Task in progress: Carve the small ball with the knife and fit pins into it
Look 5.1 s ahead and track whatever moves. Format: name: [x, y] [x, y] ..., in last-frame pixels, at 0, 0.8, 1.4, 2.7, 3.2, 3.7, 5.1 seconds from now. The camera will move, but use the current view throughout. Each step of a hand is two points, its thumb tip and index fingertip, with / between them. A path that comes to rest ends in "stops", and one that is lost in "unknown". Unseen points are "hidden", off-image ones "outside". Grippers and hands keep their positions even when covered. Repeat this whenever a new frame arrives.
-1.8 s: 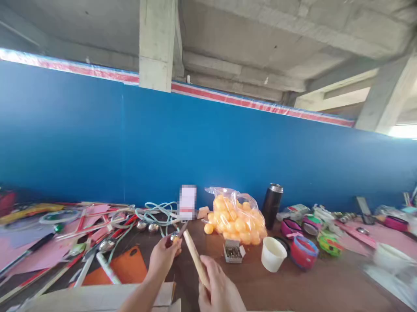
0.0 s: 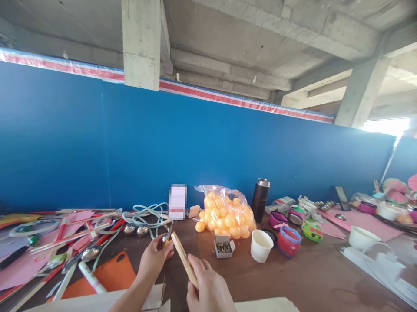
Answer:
left hand: [172, 241]/[168, 236] [173, 242]/[169, 237] [175, 244]/[171, 238] [176, 247]/[175, 244] [175, 248]/[175, 245] [173, 241]/[170, 237] [172, 241]/[168, 237]

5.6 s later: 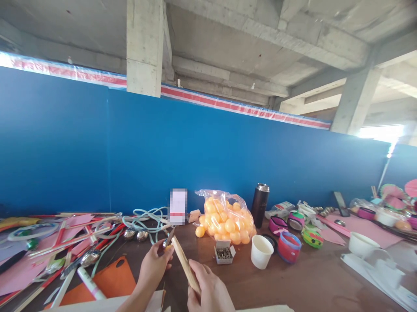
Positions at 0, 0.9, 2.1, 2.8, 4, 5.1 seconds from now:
small hammer with wooden handle: [185, 264] [192, 259] [192, 261] [192, 261] [193, 271] [193, 272]
right hand: [198, 294]/[190, 262] [199, 281]/[193, 259] [201, 282]/[192, 261] [198, 279]/[191, 263] [197, 282]/[190, 285] [196, 284]/[189, 284]

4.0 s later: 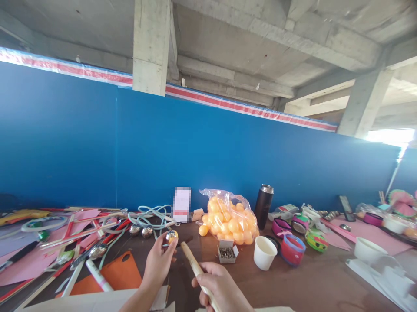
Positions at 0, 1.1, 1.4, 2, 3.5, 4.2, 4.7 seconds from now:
small hammer with wooden handle: [197, 269] [196, 270] [194, 274] [193, 274] [190, 281] stops
small orange ball studded with metal pins: [172, 237] [175, 239] [176, 243] [178, 244] stops
left hand: [176, 238]/[171, 233] [178, 240]/[175, 236] [179, 243]/[177, 238] [179, 247]/[178, 239] stops
right hand: [200, 280]/[194, 282] [199, 281]/[192, 281] [196, 288]/[190, 282] [196, 288]/[190, 281] [213, 263]/[207, 264] [228, 253]/[225, 255] [226, 247]/[221, 250]

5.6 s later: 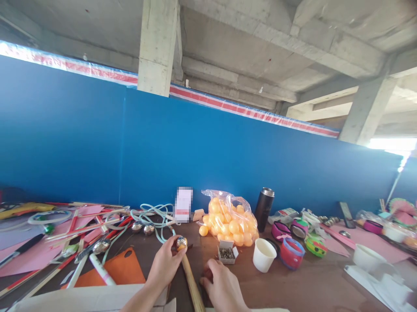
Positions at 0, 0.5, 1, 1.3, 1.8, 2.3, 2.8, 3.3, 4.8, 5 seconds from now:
small metal pin: hidden hidden [198, 271] [197, 270] [195, 274] [194, 276] stops
right hand: [208, 280]/[208, 276] [212, 275]/[209, 275] [203, 270]/[203, 276] [203, 269]/[201, 275] [201, 272]/[200, 279] [202, 276]/[200, 281] [202, 279]/[198, 282] [201, 278]/[199, 282] stops

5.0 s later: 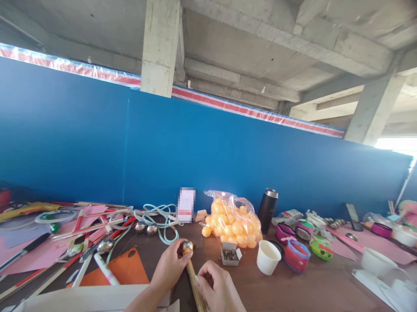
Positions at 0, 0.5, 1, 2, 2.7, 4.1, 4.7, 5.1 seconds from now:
small orange ball studded with metal pins: [187, 248] [188, 248] [187, 248] [188, 246] [202, 256] [204, 262] stops
small metal pin: [196, 277] [197, 279] [197, 279] [197, 278] [206, 258] [209, 260] [208, 261] [208, 263]
left hand: [188, 252]/[188, 242] [188, 253]/[188, 242] [188, 252]/[189, 242] [189, 251]/[189, 240] [203, 266]/[204, 248] [207, 272]/[208, 261] [206, 273]/[208, 262] [208, 274]/[207, 265]
right hand: [203, 277]/[201, 282] [204, 280]/[200, 282] [205, 281]/[200, 283] [204, 280]/[200, 282] [207, 258]/[207, 262] [211, 260]/[213, 266] stops

